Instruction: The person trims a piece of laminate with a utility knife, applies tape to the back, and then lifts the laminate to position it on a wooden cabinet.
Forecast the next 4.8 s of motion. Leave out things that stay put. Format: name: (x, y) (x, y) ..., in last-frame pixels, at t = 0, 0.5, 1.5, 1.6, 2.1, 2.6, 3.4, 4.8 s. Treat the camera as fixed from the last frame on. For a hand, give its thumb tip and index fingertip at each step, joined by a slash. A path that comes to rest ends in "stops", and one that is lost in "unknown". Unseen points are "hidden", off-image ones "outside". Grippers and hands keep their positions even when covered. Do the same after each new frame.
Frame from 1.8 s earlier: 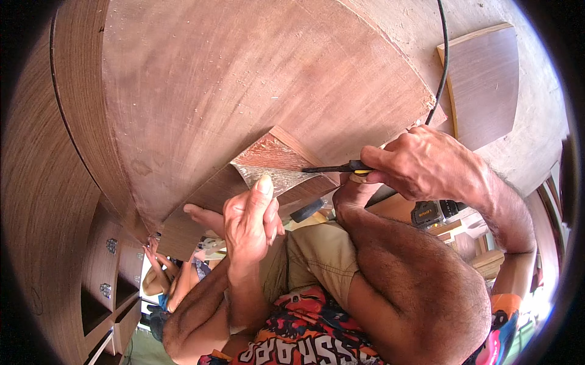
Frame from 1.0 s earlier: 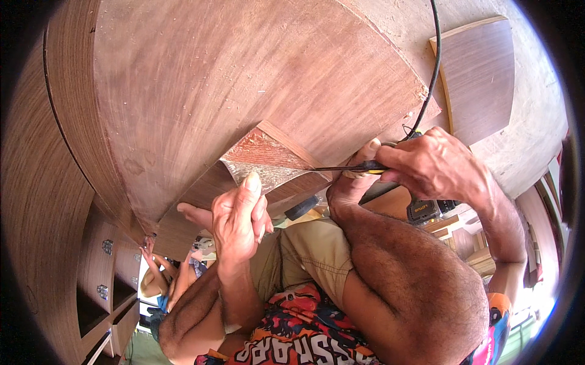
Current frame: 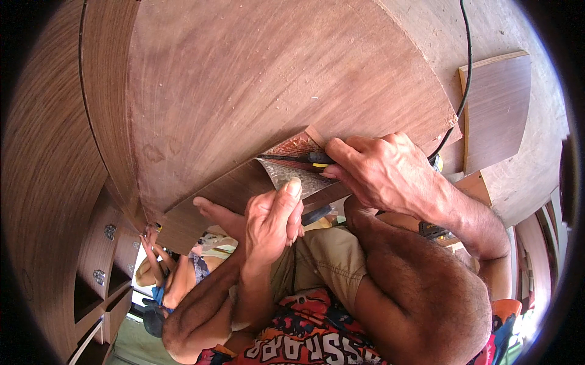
black and yellow utility knife: (318, 160) (332, 166) (394, 185) (395, 186) (370, 163) (314, 162) (366, 175) (417, 181)
right hand: (333, 173)/(349, 157) (351, 179)/(367, 163) (409, 198)/(418, 184) (410, 200)/(419, 186) (387, 178)/(402, 168) (330, 176)/(342, 155) (383, 185)/(398, 173) (422, 195)/(437, 185)

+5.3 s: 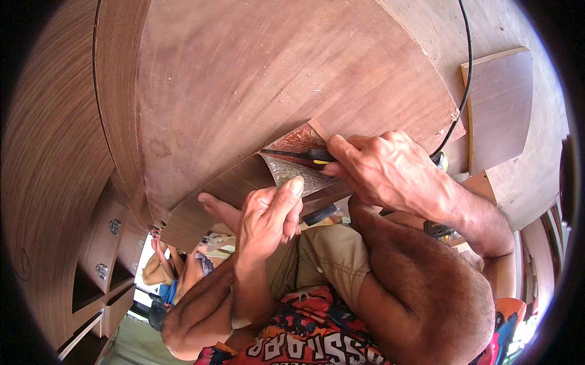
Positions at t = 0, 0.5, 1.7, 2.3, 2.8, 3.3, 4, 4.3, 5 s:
black and yellow utility knife: (318, 157) (311, 155) (399, 192) (423, 180) (320, 155) (310, 156) (389, 185) (396, 190) (333, 156)
left hand: (293, 178)/(294, 217) (291, 179)/(290, 215) (282, 174)/(283, 211) (284, 181)/(282, 218) (294, 182)/(289, 216) (291, 181)/(289, 218) (285, 181)/(280, 218) (286, 180)/(281, 217) (285, 187)/(281, 218)
right hand: (336, 169)/(347, 149) (343, 167)/(347, 151) (408, 206)/(418, 193) (427, 193)/(428, 178) (336, 169)/(352, 151) (326, 173)/(345, 156) (402, 195)/(410, 176) (407, 200)/(417, 184) (356, 172)/(352, 151)

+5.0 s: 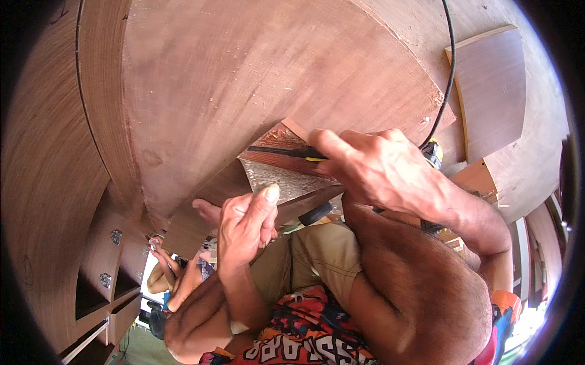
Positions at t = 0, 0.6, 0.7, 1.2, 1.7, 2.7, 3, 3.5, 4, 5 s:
black and yellow utility knife: (311, 154) (290, 157) (291, 155) (306, 158) (377, 179) (344, 144) (321, 122) (368, 106) (339, 123) (356, 156)
wood-grain laminate sheet: (222, 189) (219, 189) (218, 191) (221, 189) (223, 184) (292, 196) (214, 192) (240, 197) (236, 218) (217, 202)
left hand: (268, 189)/(267, 220) (269, 188)/(271, 221) (270, 188)/(270, 223) (267, 184)/(266, 223) (265, 182)/(261, 224) (287, 151)/(265, 194) (287, 152)/(287, 185) (248, 102)/(253, 124) (265, 116)/(262, 150) (302, 122)/(267, 140)
right hand: (336, 168)/(329, 147) (324, 172)/(284, 154) (330, 173)/(284, 152) (343, 167)/(305, 161) (410, 195)/(373, 178) (283, 62)/(329, 45) (272, 128)/(272, 94) (348, 124)/(347, 109) (313, 149)/(322, 129) (328, 172)/(326, 163)

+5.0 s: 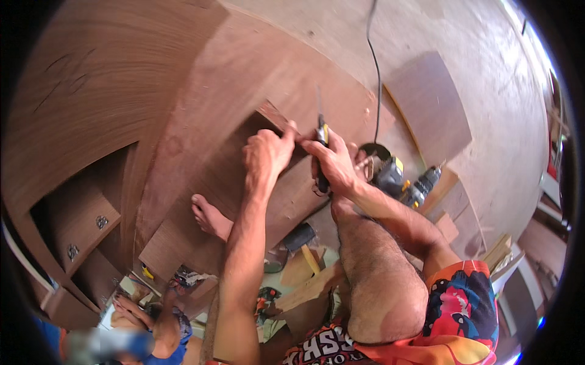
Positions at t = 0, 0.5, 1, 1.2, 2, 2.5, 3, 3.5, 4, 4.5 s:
black and yellow utility knife: (323, 134) (339, 150) (337, 158) (348, 152) (321, 128) (289, 134) (314, 118) (273, 126) (341, 155) (271, 126)
wood-grain laminate sheet: (221, 182) (233, 167) (235, 164) (235, 165) (236, 165) (232, 168) (231, 167) (230, 165) (228, 167) (222, 172)
left hand: (292, 125)/(267, 146) (286, 133)/(284, 157) (287, 132)/(284, 156) (285, 133)/(281, 157) (282, 138)/(285, 162) (282, 138)/(283, 161) (280, 140)/(282, 165) (279, 142)/(283, 167) stops
right hand: (306, 142)/(305, 144) (338, 156)/(340, 148) (342, 169)/(348, 160) (349, 163)/(353, 153) (328, 134)/(321, 119) (311, 142)/(292, 127) (328, 126)/(312, 109) (286, 135)/(270, 119) (358, 159)/(337, 144) (289, 131)/(274, 117)

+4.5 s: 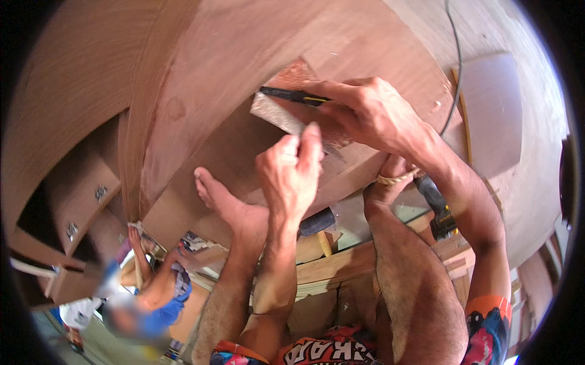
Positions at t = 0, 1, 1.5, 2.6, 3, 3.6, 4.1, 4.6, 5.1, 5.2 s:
black and yellow utility knife: (307, 98) (343, 98) (311, 94) (317, 95) (385, 149) (310, 97) (360, 141) (326, 105) (337, 86) (344, 101)
wood-grain laminate sheet: (230, 155) (227, 160) (219, 163) (221, 170) (223, 166) (216, 171) (219, 166) (215, 163) (217, 162) (214, 167)
left hand: (313, 126)/(314, 156) (315, 128)/(314, 154) (320, 125)/(315, 157) (317, 129)/(314, 159) (310, 136)/(310, 161) (310, 137)/(307, 168) (306, 139)/(307, 163) (309, 139)/(309, 166) (328, 123)/(328, 146) (322, 128)/(320, 155)
right hand: (332, 109)/(312, 86) (362, 110)/(340, 82) (336, 98)/(309, 81) (336, 99)/(312, 80) (407, 155)/(381, 136) (330, 103)/(304, 82) (381, 147)/(351, 129) (351, 112)/(324, 89) (353, 85)/(319, 68) (362, 105)/(329, 89)

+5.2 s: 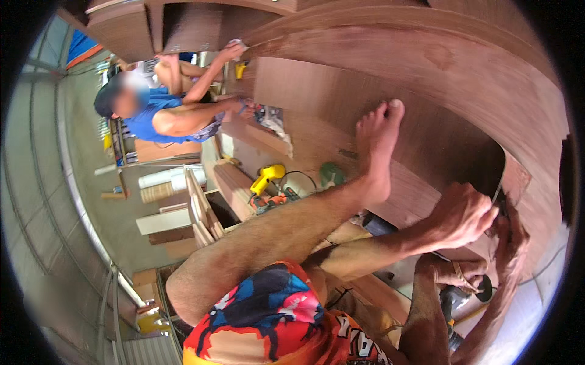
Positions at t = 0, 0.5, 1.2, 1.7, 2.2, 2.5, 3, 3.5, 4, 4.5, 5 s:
black and yellow utility knife: (502, 208) (500, 245) (490, 183) (495, 251) (492, 181) (490, 179) (487, 255) (489, 180) (468, 242) (491, 178) (484, 184)
wood-grain laminate sheet: (405, 126) (432, 144) (420, 139) (425, 140) (400, 131) (419, 138) (430, 140) (400, 133) (423, 142) (403, 132) (417, 136)
left hand: (492, 210)/(472, 218) (479, 201)/(456, 211) (481, 205)/(458, 215) (468, 201)/(447, 210) (479, 206)/(456, 216) (476, 207)/(453, 216) (465, 200)/(441, 211) (478, 207)/(455, 216) (467, 200)/(442, 210) (478, 206)/(455, 216) (467, 202)/(442, 214)
right hand: (503, 221)/(505, 194) (499, 257)/(510, 234) (491, 205)/(497, 173) (491, 267)/(504, 241) (495, 200)/(499, 173) (492, 199)/(496, 171) (483, 273)/(493, 246) (495, 199)/(496, 172) (469, 260)/(476, 231) (494, 197)/(497, 168) (485, 208)/(490, 175)

